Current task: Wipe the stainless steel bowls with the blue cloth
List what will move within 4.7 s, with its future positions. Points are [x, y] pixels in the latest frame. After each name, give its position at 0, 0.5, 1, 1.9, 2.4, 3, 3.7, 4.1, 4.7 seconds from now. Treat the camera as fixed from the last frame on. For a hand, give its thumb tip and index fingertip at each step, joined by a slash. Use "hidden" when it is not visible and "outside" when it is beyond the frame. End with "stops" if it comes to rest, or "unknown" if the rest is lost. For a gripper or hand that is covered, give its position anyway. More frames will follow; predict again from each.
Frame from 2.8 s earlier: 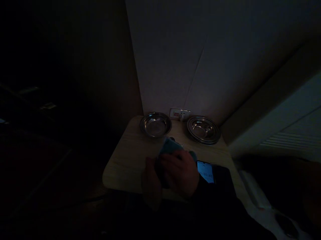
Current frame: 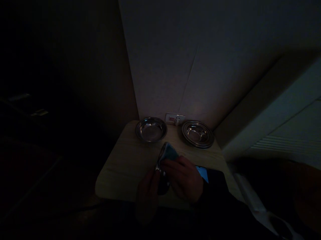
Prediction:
stainless steel bowl: [162, 171] [164, 168] [165, 169] [155, 171] [158, 168] [158, 170] [160, 167] [154, 167] [152, 167]
blue cloth: [170, 154] [169, 148] [169, 148] [175, 179] [166, 149] [166, 159] [172, 172] [165, 155] [163, 152]
left hand: [157, 171]/[158, 167] [158, 170]/[158, 165] [159, 169]/[160, 162] [145, 167]/[149, 166] [153, 165]/[154, 166] [154, 166]/[157, 170] [152, 166]/[156, 169] [148, 164]/[152, 168] [145, 163]/[148, 167]
right hand: [169, 169]/[159, 162] [166, 169]/[157, 164] [168, 168]/[159, 161] [178, 161]/[172, 155] [165, 168]/[156, 161] [167, 170]/[157, 164] [170, 160]/[160, 155] [164, 173]/[154, 165] [161, 166]/[151, 162]

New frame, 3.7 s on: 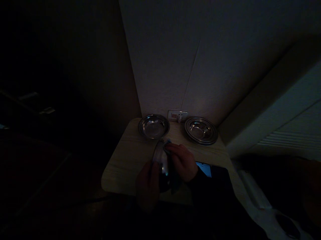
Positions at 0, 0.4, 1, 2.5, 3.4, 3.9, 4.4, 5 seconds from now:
stainless steel bowl: [162, 165] [157, 165] [154, 165] [158, 167] [151, 164] [147, 162] [148, 160] [156, 164]
blue cloth: [174, 170] [168, 153] [166, 150] [164, 153] [168, 175] [167, 170] [159, 156] [165, 147]
left hand: [155, 163]/[158, 167] [150, 162]/[154, 166] [147, 161]/[151, 165] [155, 170]/[158, 168] unknown
right hand: [172, 158]/[162, 153] [166, 171]/[157, 163] [164, 164]/[154, 160] [163, 167]/[154, 159] [174, 162]/[169, 154] [172, 169]/[165, 159] [156, 176]/[147, 166] [165, 158]/[156, 153]

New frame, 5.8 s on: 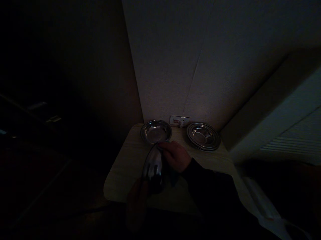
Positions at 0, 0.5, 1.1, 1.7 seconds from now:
blue cloth: [171, 172] [182, 179] [186, 184] [183, 179]
right hand: [165, 152]/[157, 147] [187, 157]/[182, 155] [193, 164]/[188, 160] [187, 168]/[183, 160]

